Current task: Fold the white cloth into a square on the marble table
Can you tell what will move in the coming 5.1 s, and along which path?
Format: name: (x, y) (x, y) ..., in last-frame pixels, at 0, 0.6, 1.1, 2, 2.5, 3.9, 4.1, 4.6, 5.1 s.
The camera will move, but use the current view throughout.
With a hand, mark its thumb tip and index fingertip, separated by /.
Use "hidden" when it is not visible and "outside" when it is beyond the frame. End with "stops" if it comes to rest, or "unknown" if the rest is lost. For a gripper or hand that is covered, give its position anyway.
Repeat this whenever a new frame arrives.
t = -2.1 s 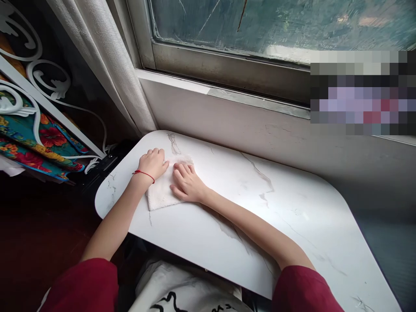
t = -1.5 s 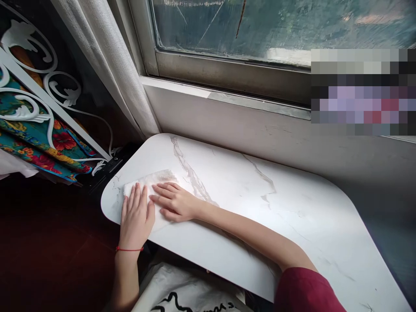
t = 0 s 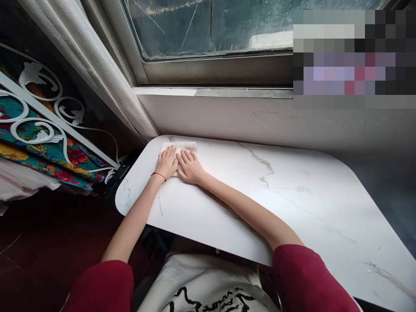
folded white cloth: (178, 156) (171, 179) (166, 190) (166, 192) (201, 148) (213, 222) (215, 228) (231, 190) (234, 158)
left hand: (175, 158)/(175, 149) (166, 180)/(169, 168) (165, 188)/(165, 174) (167, 190)/(162, 177) (199, 150)/(198, 141) (212, 200)/(206, 195) (215, 203)/(210, 199) (220, 175)/(219, 178) (229, 152)/(229, 152)
right hand: (176, 169)/(176, 155) (172, 192)/(169, 179) (170, 201)/(164, 182) (168, 204)/(166, 189) (198, 158)/(197, 146) (213, 204)/(222, 210) (218, 209)/(227, 218) (224, 193)/(223, 179) (233, 163)/(230, 150)

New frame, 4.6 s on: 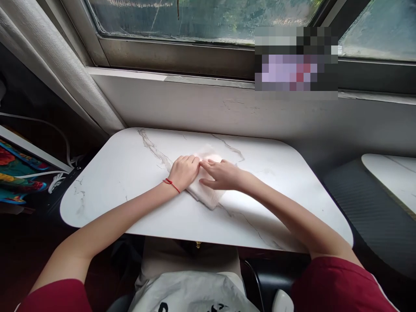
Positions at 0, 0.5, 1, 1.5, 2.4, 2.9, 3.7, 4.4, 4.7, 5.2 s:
folded white cloth: (207, 180) (209, 150) (210, 146) (221, 168) (258, 218) (260, 172) (260, 148) (262, 152) (268, 169) (308, 224)
left hand: (196, 166)/(195, 170) (204, 144)/(204, 144) (208, 145)/(206, 144) (219, 169)/(216, 162) (253, 208)/(256, 197) (252, 169)/(254, 160) (255, 147)/(255, 139) (257, 156)/(256, 146) (262, 173)/(261, 160) (289, 224)/(296, 204)
right hand: (201, 183)/(199, 170) (209, 154)/(205, 142) (211, 151)/(208, 139) (216, 180)/(219, 162) (249, 222)/(258, 197) (254, 173)/(257, 160) (257, 147)/(260, 137) (262, 155)/(261, 144) (272, 173)/(269, 160) (306, 233)/(308, 214)

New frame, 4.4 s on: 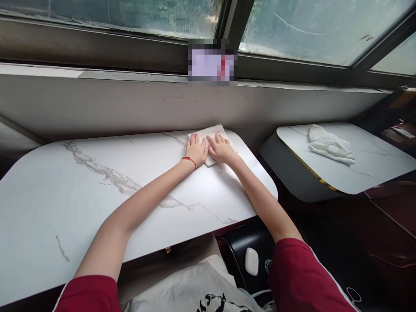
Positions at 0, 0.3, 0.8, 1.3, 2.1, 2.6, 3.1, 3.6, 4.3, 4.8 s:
folded white cloth: (210, 145) (216, 159) (250, 196) (247, 176) (206, 141) (202, 157) (176, 213) (172, 204) (138, 160) (128, 153)
left hand: (206, 149)/(204, 140) (212, 164)/(210, 152) (239, 202)/(240, 183) (238, 189)/(237, 169) (194, 149)/(197, 140) (194, 148)/(192, 148) (186, 176)/(185, 179) (165, 179)/(166, 184) (127, 171)/(128, 158) (121, 169)/(121, 156)
right hand: (210, 147)/(208, 137) (220, 161)/(216, 151) (249, 204)/(249, 189) (245, 178)/(242, 166) (206, 141)/(203, 132) (204, 153)/(203, 152) (176, 205)/(178, 206) (172, 196)/(176, 197) (154, 160)/(152, 157) (146, 150)/(138, 142)

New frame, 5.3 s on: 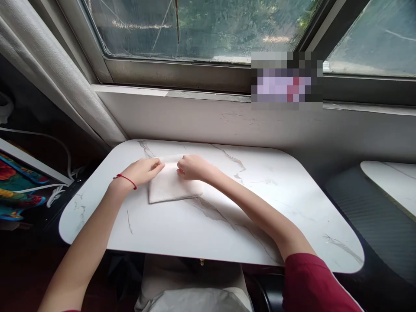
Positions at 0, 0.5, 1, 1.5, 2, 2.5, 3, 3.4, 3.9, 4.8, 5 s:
folded white cloth: (174, 181) (159, 220) (142, 188) (162, 150) (146, 150) (113, 188) (105, 203) (140, 162) (160, 149) (171, 206) (169, 206)
left hand: (163, 166)/(159, 174) (151, 208)/(142, 214) (148, 191)/(130, 185) (169, 156)/(152, 147) (154, 153)/(140, 144) (119, 197)/(103, 180) (117, 210)/(94, 191) (140, 172)/(135, 157) (162, 153)/(155, 142) (166, 217)/(168, 190) (166, 220)/(168, 194)
right hand: (181, 170)/(184, 173) (169, 214)/(173, 210) (158, 202)/(150, 184) (170, 164)/(170, 154) (155, 160)/(156, 149) (123, 213)/(127, 193) (121, 218)/(122, 207) (144, 180)/(145, 169) (163, 160)/(163, 152) (166, 237)/(165, 214) (166, 239)/(166, 219)

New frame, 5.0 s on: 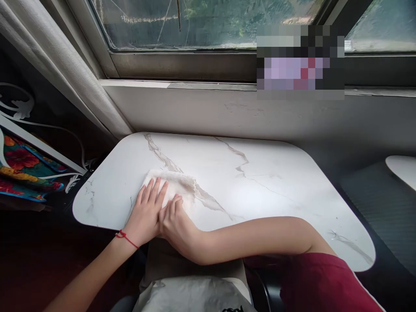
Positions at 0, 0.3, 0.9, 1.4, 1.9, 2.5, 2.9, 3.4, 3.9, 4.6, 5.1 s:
folded white cloth: (169, 194) (171, 172) (185, 146) (190, 168) (204, 216) (214, 193) (214, 146) (221, 148) (239, 194) (251, 213) (251, 162)
left hand: (166, 207)/(168, 183) (170, 179)/(170, 162) (190, 149)/(184, 137) (195, 164)/(192, 157) (192, 187)/(194, 188) (204, 190)/(200, 182) (219, 169)/(215, 151) (216, 150)/(215, 147) (242, 196)/(242, 191) (256, 213)/(260, 200) (251, 163)/(253, 154)
right hand: (164, 224)/(166, 206) (173, 189)/(172, 175) (194, 154)/(189, 145) (199, 162)/(198, 166) (190, 196)/(195, 194) (216, 171)/(215, 174) (220, 146)/(216, 142) (224, 143)/(218, 139) (249, 191)/(249, 194) (259, 212)/(255, 191) (257, 161)/(258, 151)

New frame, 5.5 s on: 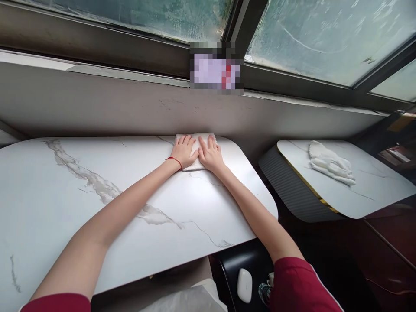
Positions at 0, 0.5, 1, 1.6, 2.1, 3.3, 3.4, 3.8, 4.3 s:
folded white cloth: (196, 151) (196, 151) (204, 164) (244, 203) (216, 158) (188, 223) (185, 212) (163, 168) (140, 151)
left hand: (198, 150)/(195, 141) (197, 151)/(191, 139) (203, 166)/(195, 149) (242, 218)/(240, 188) (210, 167)/(208, 152) (181, 215)/(183, 193) (178, 204)/(177, 184) (158, 165)/(155, 153) (137, 149)/(132, 139)
right hand: (200, 149)/(201, 137) (201, 149)/(201, 137) (208, 165)/(210, 160) (245, 207)/(252, 190) (217, 157)/(220, 145) (188, 200)/(197, 209) (184, 192)/(189, 201) (166, 173)/(166, 168) (143, 153)/(140, 148)

